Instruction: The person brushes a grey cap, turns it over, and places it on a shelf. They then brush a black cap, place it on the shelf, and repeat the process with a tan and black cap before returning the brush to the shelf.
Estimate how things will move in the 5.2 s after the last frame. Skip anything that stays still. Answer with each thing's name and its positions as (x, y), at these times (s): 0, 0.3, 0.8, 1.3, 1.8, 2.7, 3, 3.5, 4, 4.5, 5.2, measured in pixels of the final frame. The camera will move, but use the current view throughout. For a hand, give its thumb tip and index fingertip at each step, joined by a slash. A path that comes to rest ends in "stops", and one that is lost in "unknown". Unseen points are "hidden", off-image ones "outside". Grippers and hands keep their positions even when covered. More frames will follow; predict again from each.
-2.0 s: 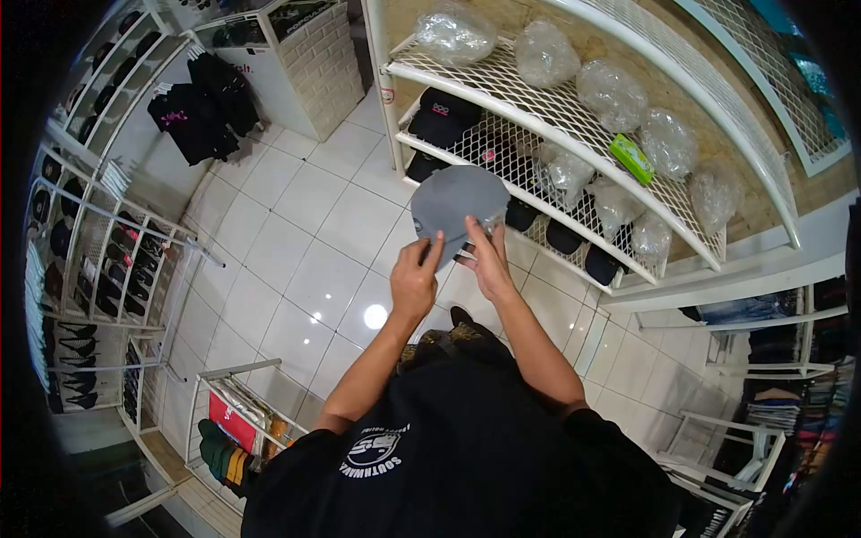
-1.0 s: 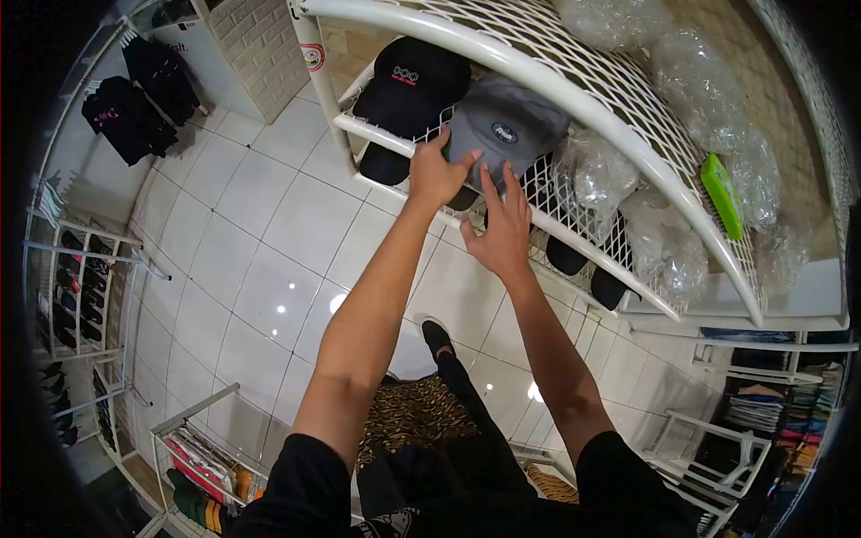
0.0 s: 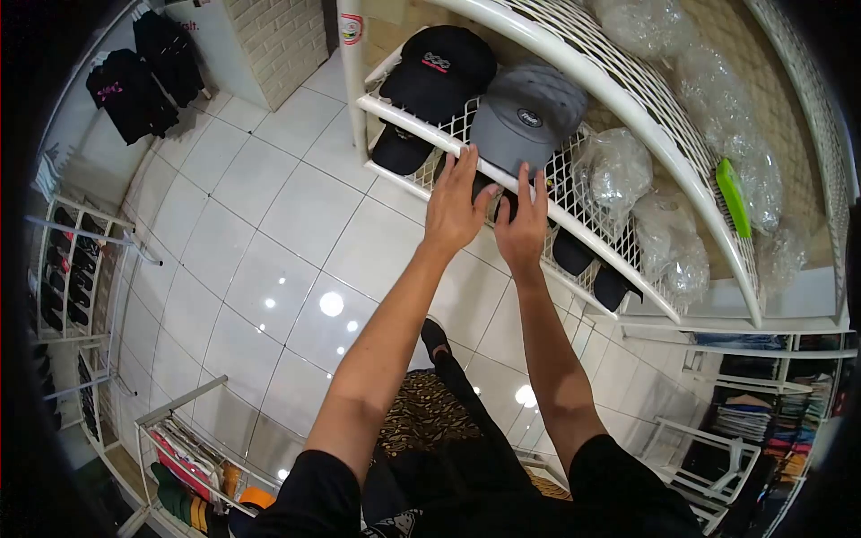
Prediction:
black cap with white emblem: hidden outside outside outside outside outside outside (329, 537) (547, 425) (672, 337) (644, 349)
left hand: (489, 183)/(470, 147) (411, 335)/(392, 322) (322, 520)/(314, 512) outside outside outside outside outside (531, 487)/(554, 427) (731, 347)/(696, 309) (716, 396)/(687, 326)
right hand: (507, 194)/(526, 163) (426, 352)/(437, 315) (342, 487)/(319, 476) outside outside outside outside outside (659, 419)/(602, 376) (762, 302)/(742, 278) (734, 214)/(763, 174)

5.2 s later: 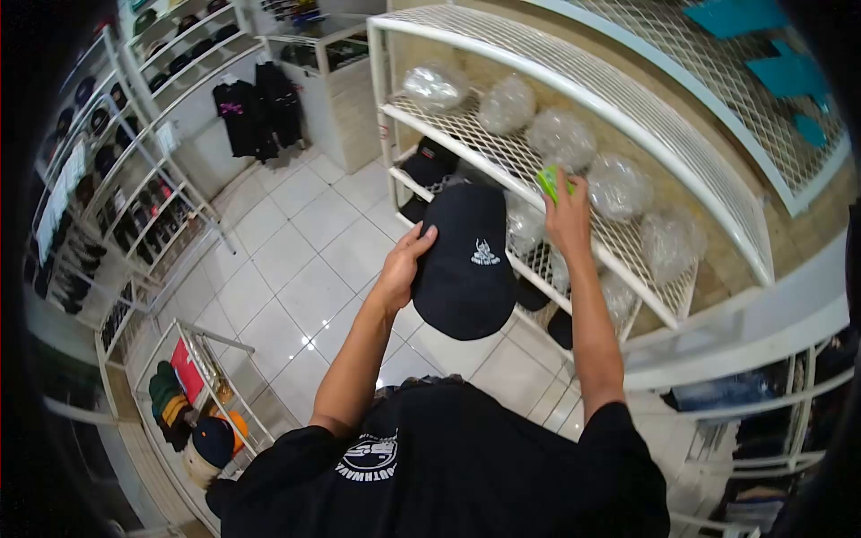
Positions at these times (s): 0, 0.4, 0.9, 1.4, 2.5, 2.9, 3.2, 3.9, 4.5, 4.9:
black cap with white emblem: (464, 261) (374, 295) (293, 369) (258, 418) (267, 431) (263, 425) (265, 424) (269, 430) (264, 429) (262, 433)
green brush: (552, 183) (380, 220) (225, 321) (195, 412) (212, 412) (223, 380) (229, 385) (221, 411) (221, 399) (225, 392)
left hand: (431, 221)/(442, 216) (329, 260)/(348, 250) (200, 352)/(246, 328) (172, 408)/(209, 382) (184, 406)/(224, 391) (205, 407)/(222, 400) (206, 410)/(221, 403) (210, 417)/(225, 407) (207, 419)/(221, 409) (205, 426)/(218, 413)
right hand: (541, 196)/(556, 165) (382, 236)/(369, 190) (243, 331)/(202, 305) (210, 424)/(174, 403) (225, 422)/(192, 401) (231, 391)/(205, 359) (238, 402)/(213, 369) (231, 422)/(202, 399) (232, 409)/(202, 382) (227, 400)/(210, 371)

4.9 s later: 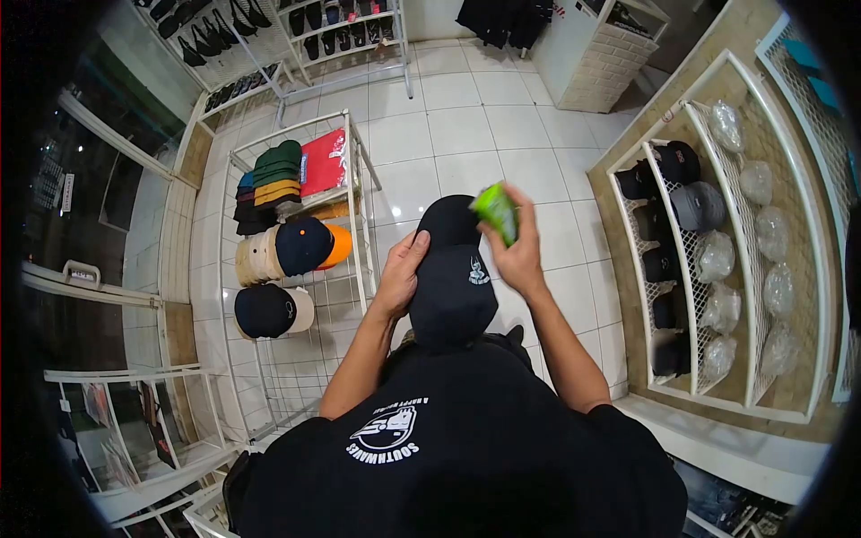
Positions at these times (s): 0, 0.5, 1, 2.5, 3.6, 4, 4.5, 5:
black cap with white emblem: (451, 274) (447, 278) (446, 280) (422, 277) (425, 270) (418, 272) (454, 256) (476, 285)
green brush: (495, 213) (495, 219) (474, 228) (466, 227) (470, 226) (454, 232) (499, 214) (447, 226)
left hand: (424, 230)/(448, 225) (415, 232)/(440, 228) (412, 234)/(437, 230) (380, 236)/(409, 228) (378, 231)/(406, 221) (377, 234)/(406, 227) (409, 235)/(417, 218) (448, 272)/(448, 255)
right hand: (486, 221)/(504, 180) (485, 233)/(500, 192) (468, 243)/(475, 199) (454, 240)/(467, 194) (459, 239)/(474, 196) (446, 246)/(450, 202) (495, 213)/(486, 179) (452, 249)/(428, 203)

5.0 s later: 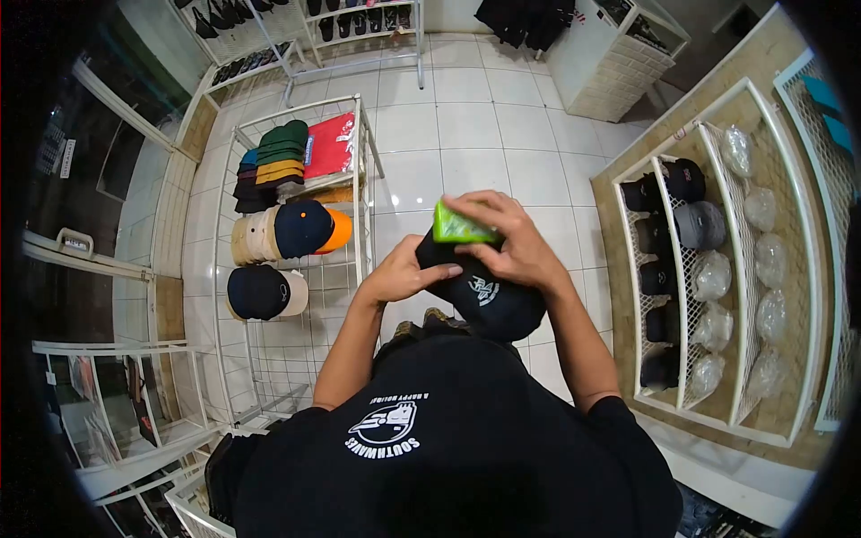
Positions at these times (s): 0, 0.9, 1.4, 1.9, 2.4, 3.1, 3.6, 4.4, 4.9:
green brush: (464, 223) (469, 239) (491, 256) (498, 217) (486, 218) (481, 249) (500, 223) (465, 255) (486, 232)
left hand: (458, 269)/(459, 252) (467, 275)/(467, 264) (459, 284)/(462, 274) (457, 285)/(461, 273) (457, 282)/(458, 274) (459, 279)/(457, 278) (451, 280)/(450, 275) stops
right hand: (466, 247)/(448, 199) (480, 250)/(465, 203) (502, 276)/(473, 238) (490, 239)/(480, 191) (486, 236)/(474, 188) (488, 266)/(468, 227) (493, 242)/(484, 196) (473, 271)/(453, 233) (485, 249)/(476, 206)

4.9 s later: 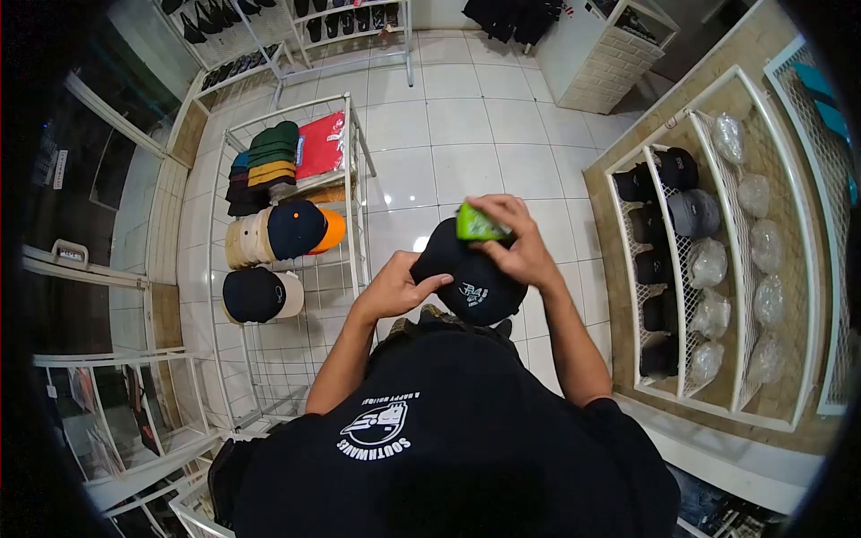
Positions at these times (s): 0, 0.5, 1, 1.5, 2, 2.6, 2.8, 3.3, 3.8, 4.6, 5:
black cap with white emblem: (471, 272) (460, 273) (470, 277) (452, 235) (457, 248) (463, 263) (452, 270) (449, 267) (445, 266) (441, 264) (434, 242)
green brush: (480, 223) (461, 242) (477, 226) (554, 216) (520, 224) (515, 216) (488, 223) (516, 221) (490, 219) (496, 219) (440, 268)
left hand: (448, 273)/(444, 268) (444, 274)/(438, 272) (446, 278)/(443, 272) (425, 253)/(424, 250) (402, 211)/(446, 213) (457, 221)/(473, 230) (446, 222)/(468, 234) (435, 224)/(458, 236) (433, 216)/(461, 233) (411, 214)/(445, 219) (410, 198)/(440, 205)
right hand: (479, 240)/(469, 197) (472, 257)/(451, 218) (481, 241)/(465, 199) (546, 215)/(549, 175) (523, 241)/(508, 191) (504, 234)/(503, 186) (483, 245)/(478, 194) (506, 235)/(509, 191) (480, 238)/(479, 194) (489, 219)/(497, 184) (452, 281)/(436, 243)

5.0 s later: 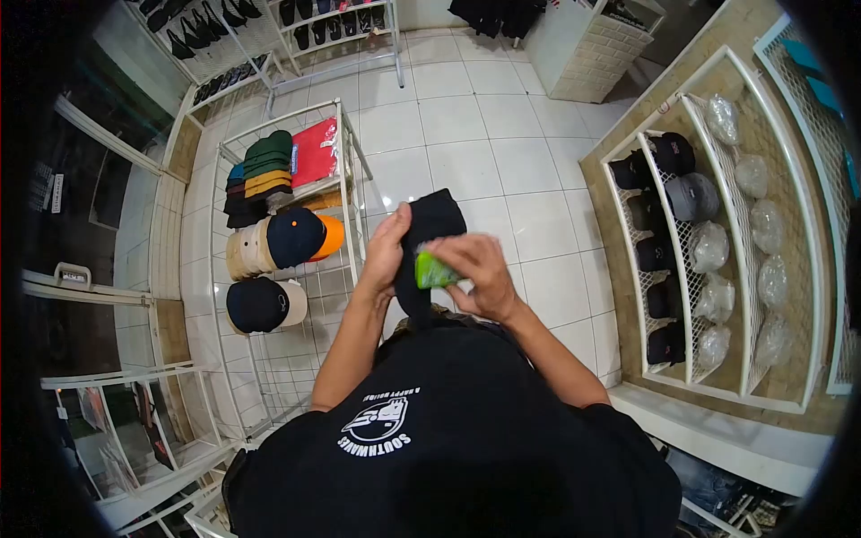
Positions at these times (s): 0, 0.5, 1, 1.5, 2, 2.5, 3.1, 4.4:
black cap with white emblem: (429, 242) (430, 273) (423, 238) (487, 244) (571, 212) (613, 246) (622, 257) (639, 234)
green brush: (437, 268) (453, 224) (450, 268) (521, 202) (591, 235) (645, 212) (660, 219) (662, 240)
left hand: (403, 199)/(433, 205) (419, 204)/(444, 212) (396, 180)/(422, 188) (470, 183)/(489, 196) (556, 163)/(570, 176) (602, 199)/(607, 201) (607, 208)/(615, 212) (642, 243)/(635, 228)
right hand: (450, 280)/(431, 243) (459, 242)/(448, 195) (456, 278)/(443, 242) (515, 221)/(525, 174) (585, 248)/(594, 210) (643, 214)/(642, 191) (662, 216)/(660, 192) (659, 242)/(664, 213)

